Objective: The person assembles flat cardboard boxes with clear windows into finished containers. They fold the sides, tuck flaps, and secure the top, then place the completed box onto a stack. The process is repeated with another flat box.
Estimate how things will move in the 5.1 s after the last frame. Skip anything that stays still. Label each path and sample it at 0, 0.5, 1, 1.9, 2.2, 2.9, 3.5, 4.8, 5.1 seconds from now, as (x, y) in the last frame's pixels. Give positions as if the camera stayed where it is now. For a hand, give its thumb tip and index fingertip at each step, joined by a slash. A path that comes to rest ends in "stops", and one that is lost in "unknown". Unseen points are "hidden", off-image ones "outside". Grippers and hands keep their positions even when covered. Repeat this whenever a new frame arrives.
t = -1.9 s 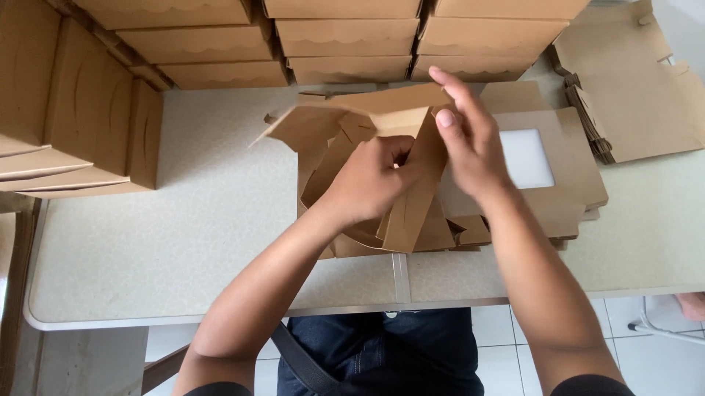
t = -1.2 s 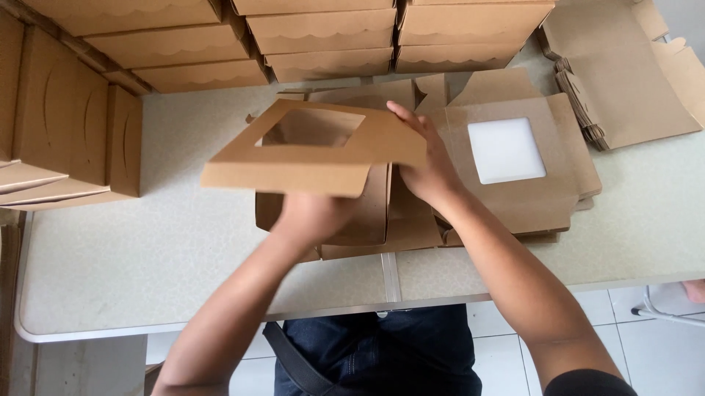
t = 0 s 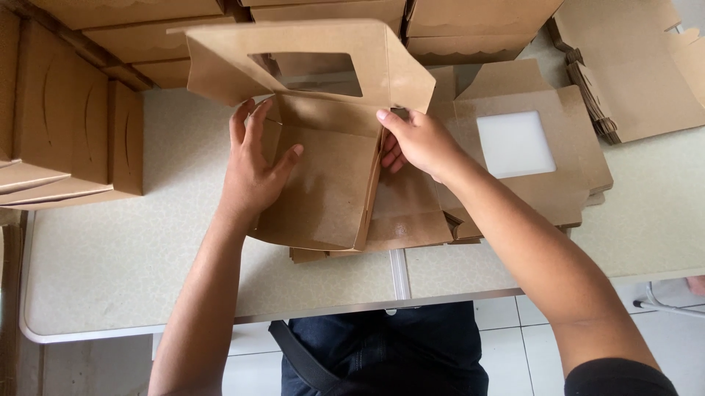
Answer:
brown cardboard box with clear window: (317, 160) (320, 159) (322, 152) (342, 147) (364, 155) (362, 150) (368, 152) (370, 146) (364, 146)
left hand: (302, 148)/(270, 98) (300, 149)/(273, 104) (267, 141)/(256, 108) (291, 152)/(276, 115) (316, 161)/(294, 130) (325, 170)/(304, 146) (315, 181)/(315, 156) (332, 180)/(303, 142) (330, 177)/(299, 138)
right hand: (376, 110)/(382, 130) (377, 111)/(383, 137) (379, 124)/(391, 128) (392, 134)/(416, 142) (293, 116)/(314, 121) (316, 115)/(309, 118) (325, 93)/(314, 103) (315, 107)/(304, 112) (308, 118)/(302, 117)

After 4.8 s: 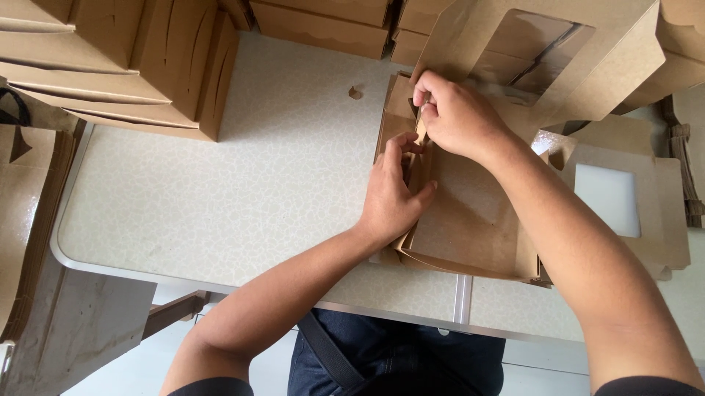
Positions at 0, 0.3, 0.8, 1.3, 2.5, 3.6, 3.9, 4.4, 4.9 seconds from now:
brown cardboard box with clear window: (485, 165) (481, 164) (485, 166) (485, 166) (481, 170) (470, 171) (473, 168) (491, 174) (492, 189)
left hand: (431, 187)/(415, 140) (428, 183)/(411, 134) (430, 180)/(415, 136) (429, 178)/(428, 132) (428, 177)/(425, 145) (409, 157)/(419, 129) (411, 156)/(421, 131) (420, 154)/(421, 131) (420, 152)/(417, 142)
right hand: (434, 107)/(419, 108) (430, 117)/(422, 114) (419, 149)/(408, 133) (441, 160)/(423, 127) (557, 151)/(552, 157) (540, 157)/(534, 160) (557, 177)/(579, 152) (647, 114)/(664, 131) (600, 181)/(597, 152)

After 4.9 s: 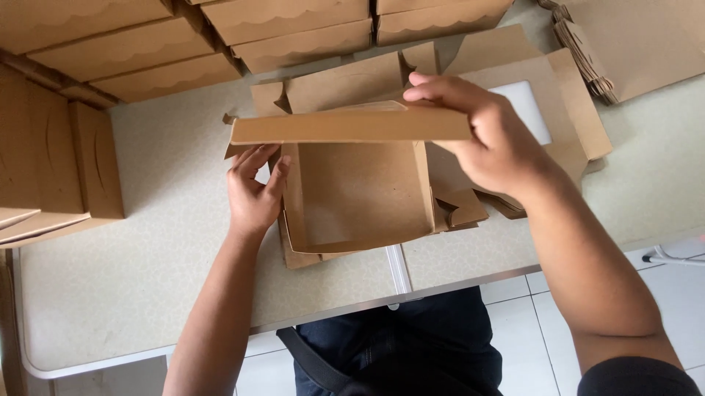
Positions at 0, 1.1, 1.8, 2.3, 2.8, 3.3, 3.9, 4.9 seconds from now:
left hand: (286, 155)/(287, 146) (270, 165)/(272, 139) (272, 158)/(258, 126) (291, 195)/(284, 152) (270, 196)/(285, 158) (298, 217)/(285, 153) (309, 220)/(289, 150) (307, 222)/(282, 150)
right hand: (428, 121)/(411, 95) (421, 190)/(410, 126) (416, 211)/(410, 140) (422, 187)/(414, 122) (418, 183)/(410, 125) (417, 185)/(409, 127) (424, 177)/(414, 124) (419, 193)/(408, 133)

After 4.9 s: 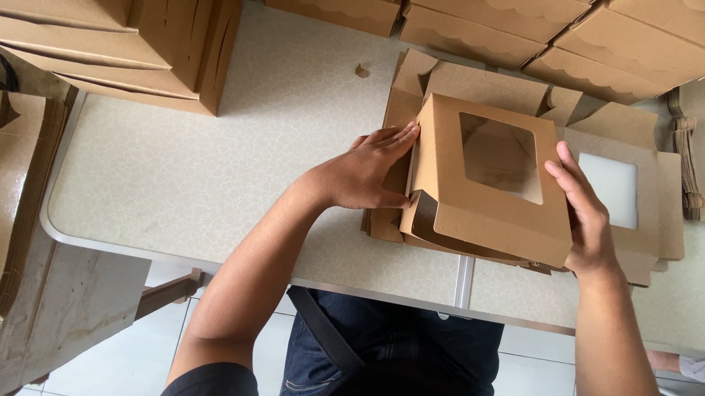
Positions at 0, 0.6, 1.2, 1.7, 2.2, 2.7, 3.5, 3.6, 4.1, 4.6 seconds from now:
brown cardboard box with clear window: (489, 179) (494, 183) (498, 168) (496, 159) (500, 153) (494, 146) (492, 143) (491, 143) (488, 143) (335, 81)
left hand: (413, 203)/(416, 125) (414, 232)/(441, 133) (436, 254)/(462, 140) (438, 221)/(456, 129) (449, 211)/(458, 133) (450, 213)/(456, 130) (439, 204)/(458, 148) (439, 204)/(457, 146) (427, 206)/(457, 142) (320, 92)/(296, 63)
right hand: (533, 223)/(554, 165) (541, 252)/(551, 182) (536, 258)/(557, 182) (519, 253)/(555, 175) (528, 227)/(555, 166) (509, 210)/(519, 166) (517, 224)/(517, 189) (521, 220)/(516, 189) (547, 176)/(564, 136) (379, 120)/(405, 75)

